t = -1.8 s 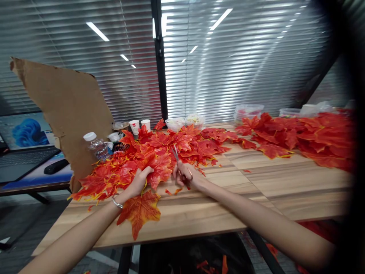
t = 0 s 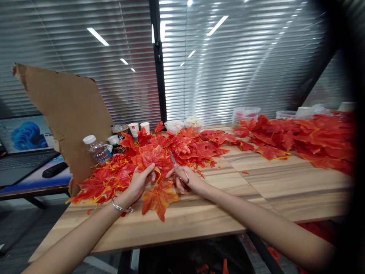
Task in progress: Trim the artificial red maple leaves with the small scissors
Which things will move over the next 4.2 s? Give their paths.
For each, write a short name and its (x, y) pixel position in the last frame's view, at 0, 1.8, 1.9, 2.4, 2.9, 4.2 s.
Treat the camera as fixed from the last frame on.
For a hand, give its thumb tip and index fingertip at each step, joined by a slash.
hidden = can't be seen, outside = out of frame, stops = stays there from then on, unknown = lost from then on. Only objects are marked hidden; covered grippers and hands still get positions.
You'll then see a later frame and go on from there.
small metal scissors: (177, 167) (182, 161) (182, 161) (179, 163) (183, 159) (191, 155)
red-orange artificial maple leaf sprig: hidden (172, 183) (162, 186) (173, 177) stops
right hand: (176, 166)/(169, 179) (177, 166)/(173, 171) (176, 165)/(173, 173) (170, 172)/(172, 172) (174, 167)/(177, 170) (183, 157)/(183, 161)

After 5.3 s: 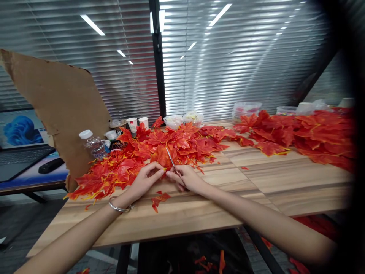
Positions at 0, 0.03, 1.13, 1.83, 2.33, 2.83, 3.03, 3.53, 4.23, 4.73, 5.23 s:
small metal scissors: (174, 166) (174, 166) (172, 170) (169, 174) (169, 176) (168, 176) (168, 175) (169, 176) (173, 174) (171, 171) (169, 174)
red-orange artificial maple leaf sprig: (164, 158) (164, 158) (149, 153) (149, 154) (145, 157) (145, 157) (146, 155) (153, 150) (165, 153) (141, 146) (131, 146)
left hand: (164, 171)/(165, 173) (163, 171)/(165, 173) (159, 165)/(160, 166) (159, 167)/(159, 169) (161, 169)/(161, 173) (162, 168)/(161, 170) (163, 167)/(164, 175) (158, 164)/(163, 163) (160, 165)/(163, 161) (156, 166)/(161, 160) (150, 165)/(157, 159)
right hand: (168, 173)/(172, 181) (168, 173)/(172, 181) (167, 183)/(178, 175) (163, 188)/(175, 176) (163, 191)/(172, 178) (164, 185)/(166, 180) (164, 184)/(165, 179) (165, 184)/(171, 184) (164, 180)/(170, 181) (165, 182)/(177, 178) (165, 186)/(177, 183)

